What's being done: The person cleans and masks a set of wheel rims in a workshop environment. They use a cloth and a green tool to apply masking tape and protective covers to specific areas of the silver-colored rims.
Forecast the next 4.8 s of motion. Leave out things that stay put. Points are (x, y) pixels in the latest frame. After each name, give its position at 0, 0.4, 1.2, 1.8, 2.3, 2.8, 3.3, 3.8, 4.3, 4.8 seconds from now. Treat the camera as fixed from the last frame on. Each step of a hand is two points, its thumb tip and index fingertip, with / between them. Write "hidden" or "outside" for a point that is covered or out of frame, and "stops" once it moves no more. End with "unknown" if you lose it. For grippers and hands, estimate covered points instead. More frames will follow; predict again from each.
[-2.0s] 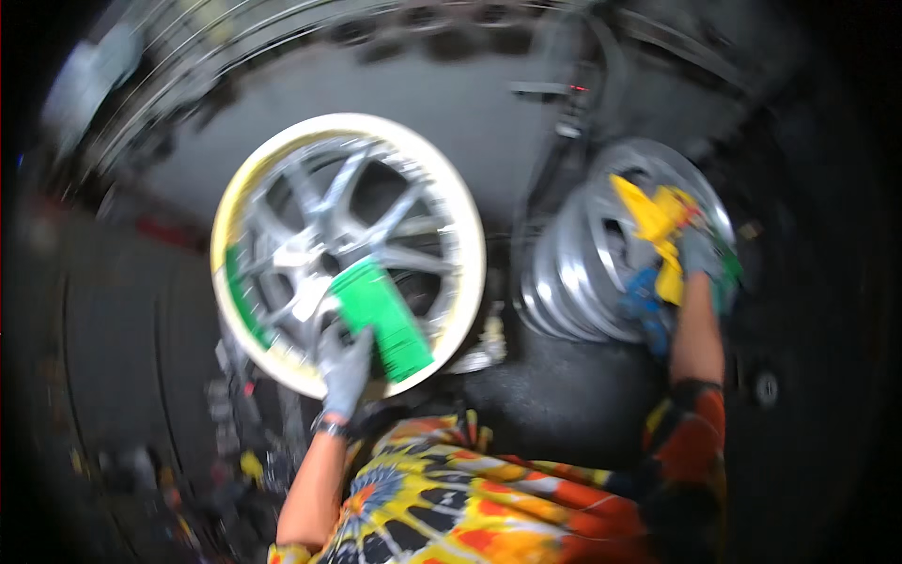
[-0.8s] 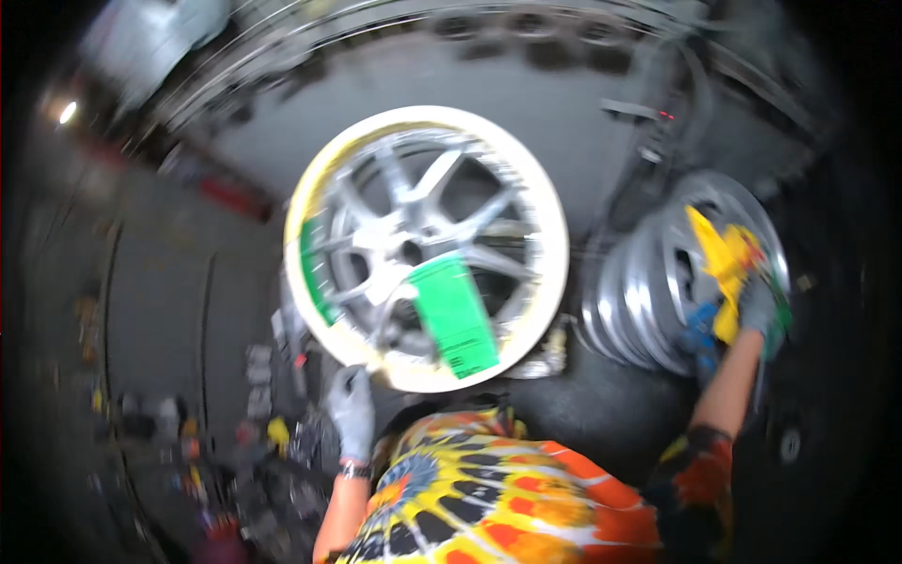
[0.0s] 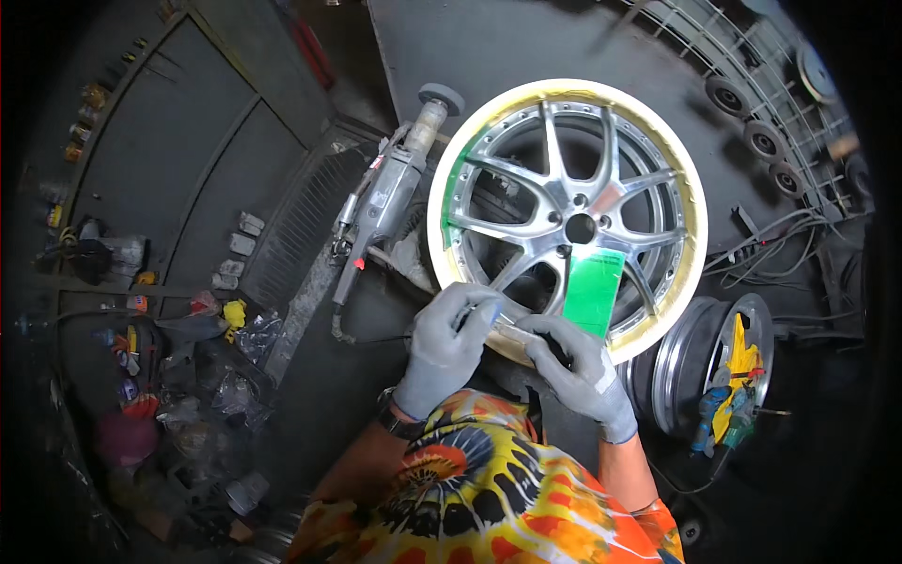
small dark sandpaper strip: (510, 327) (457, 270) (484, 167) (478, 176) (476, 171) (476, 165) (474, 172) (467, 187) stops
left hand: (492, 304)/(495, 300) (440, 250)/(441, 251) (430, 249)/(427, 232) stops
right hand: (540, 344)/(532, 324) (494, 287)/(479, 258) (513, 195)/(496, 172) (510, 194)/(494, 172) (507, 194)/(494, 174) (503, 190)/(494, 172) (502, 196)/(492, 177) (495, 209)/(483, 191) (499, 205)/(483, 190) (501, 203)/(485, 186)

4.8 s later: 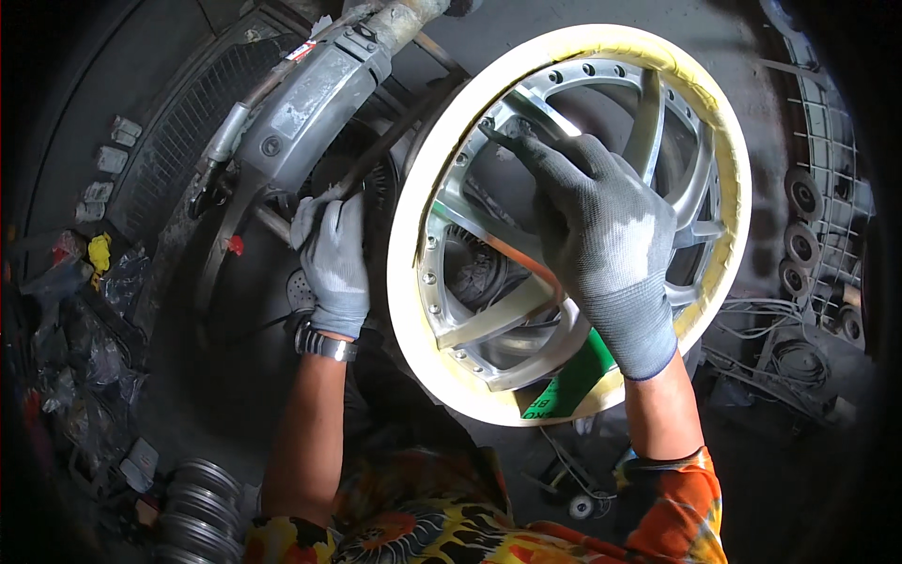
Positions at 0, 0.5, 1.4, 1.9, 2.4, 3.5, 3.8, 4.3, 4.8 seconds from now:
small dark sandpaper strip: (492, 134) (513, 118) (497, 150) (509, 158) (492, 177) (491, 163) (499, 161) (503, 148) (520, 162)
left hand: (354, 210)/(353, 190) (357, 214)/(357, 189) (360, 213)/(361, 190) (368, 209)/(363, 191) (377, 217)/(372, 207) (371, 222)/(365, 198) (376, 223)/(373, 192) (360, 211)/(369, 184) (378, 219)/(373, 191)
right hand: (544, 200)/(526, 158) (555, 188)/(547, 141) (546, 204)/(528, 158) (515, 194)/(521, 190) (470, 180)/(495, 176) (499, 194)/(503, 165) (517, 200)/(515, 180) (534, 201)/(533, 163) (556, 204)/(561, 191)

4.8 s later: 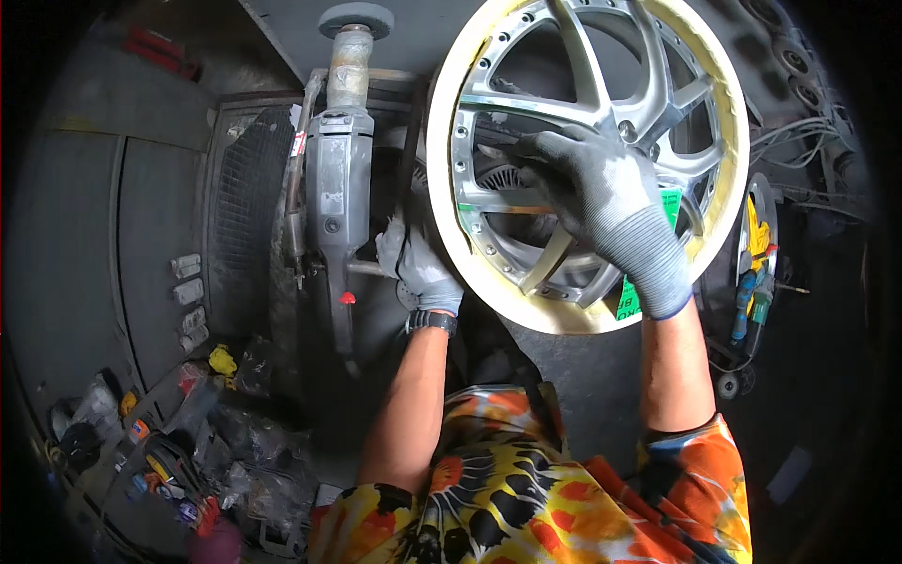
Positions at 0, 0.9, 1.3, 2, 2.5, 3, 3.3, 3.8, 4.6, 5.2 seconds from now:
small dark sandpaper strip: (496, 149) (487, 149) (484, 159) (481, 144) (477, 143) (473, 145) (476, 145) (477, 135) (473, 142) (467, 142)
left hand: (436, 221)/(419, 202) (430, 218)/(421, 208) (421, 219)/(413, 205) (422, 218)/(417, 208) (415, 214)/(414, 211) stops
right hand: (537, 166)/(538, 150) (522, 164)/(498, 142) (523, 176)/(500, 153) (522, 163)/(494, 142) (521, 160)/(494, 138) (515, 152)/(489, 140) (516, 146)/(488, 133) (516, 150)/(486, 134) (508, 143)/(494, 133) (507, 137)/(500, 130)

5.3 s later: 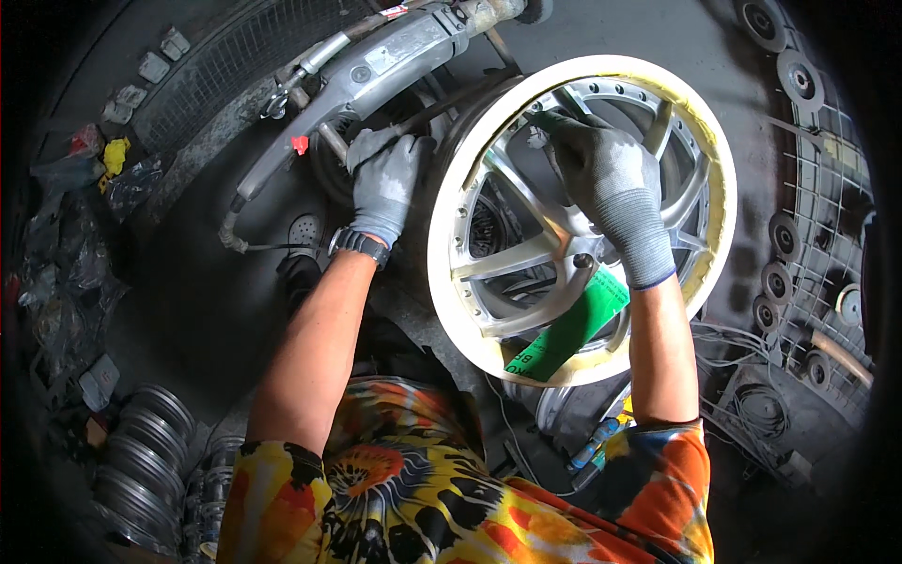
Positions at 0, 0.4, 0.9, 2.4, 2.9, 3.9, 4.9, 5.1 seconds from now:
small dark sandpaper strip: (531, 118) (529, 119) (528, 120) (521, 129) (532, 120) (514, 133) (503, 152) (499, 152)
right hand: (562, 146)/(552, 133) (562, 146)/(553, 130) (552, 148)/(550, 139) (560, 154)/(550, 138) (558, 158)/(545, 138) (549, 168)/(531, 146) (528, 180)/(531, 178) (517, 179)/(518, 176)

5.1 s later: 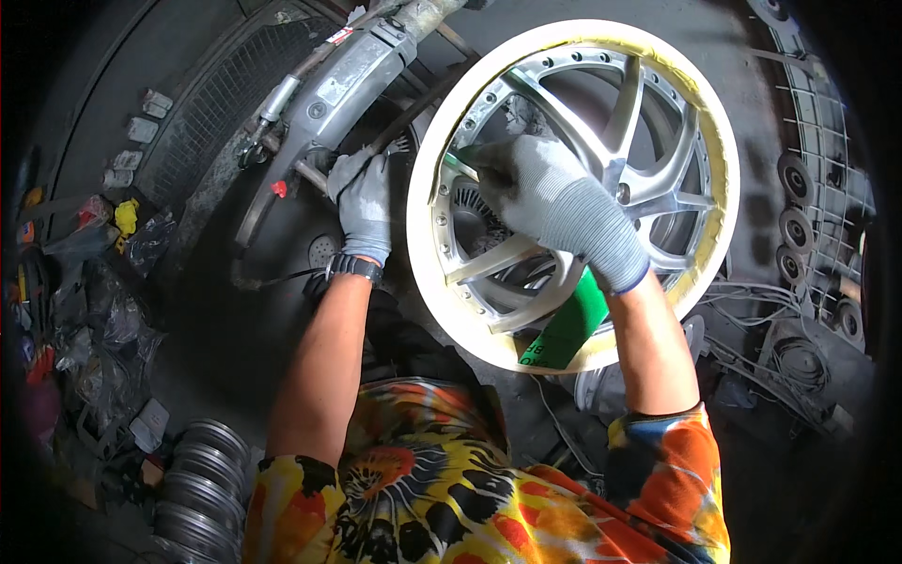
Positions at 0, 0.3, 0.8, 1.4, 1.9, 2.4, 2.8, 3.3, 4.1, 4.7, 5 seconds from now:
small dark sandpaper strip: (462, 154) (479, 146) (481, 140) (477, 127) (476, 126) (477, 122) (467, 138) (471, 136) (483, 125) (474, 147) (479, 138)
right hand: (484, 178)/(489, 173) (492, 164)/(490, 147) (516, 158)/(506, 144) (513, 145)/(503, 124) (512, 149)/(504, 133) (515, 143)/(508, 126) (513, 146)/(503, 133) (515, 149)/(503, 132) (521, 144)/(505, 126) (515, 161)/(504, 142) (517, 163)/(499, 140)

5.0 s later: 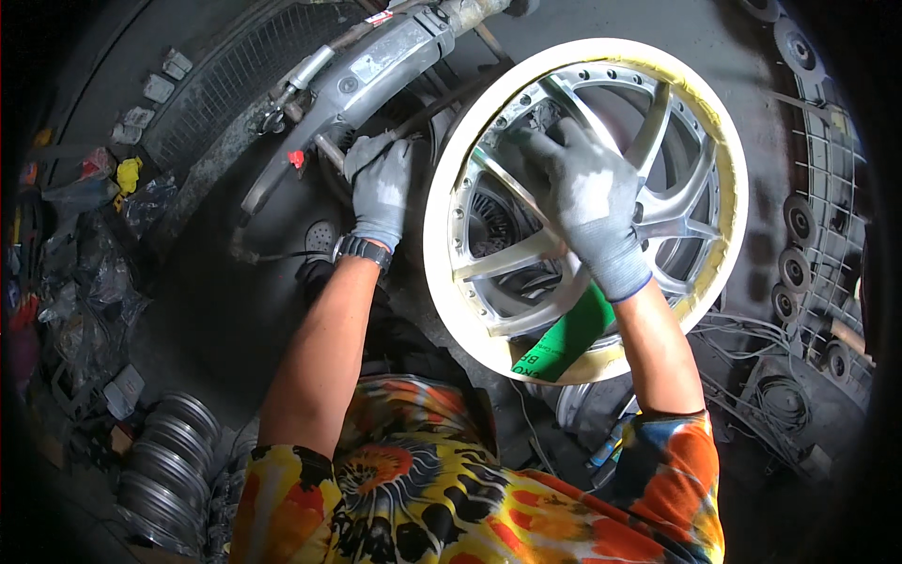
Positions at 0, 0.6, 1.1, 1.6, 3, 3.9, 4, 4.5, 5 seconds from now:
small dark sandpaper strip: (507, 138) (499, 143) (506, 142) (505, 132) (501, 139) (488, 150) stops
right hand: (541, 168)/(526, 143) (545, 162)/(530, 137) (540, 163)/(529, 141) (533, 154)/(532, 142) (531, 155)/(523, 144) (530, 170)/(527, 157) (527, 169)/(524, 158) (522, 171)/(523, 162) (518, 160)/(531, 162)

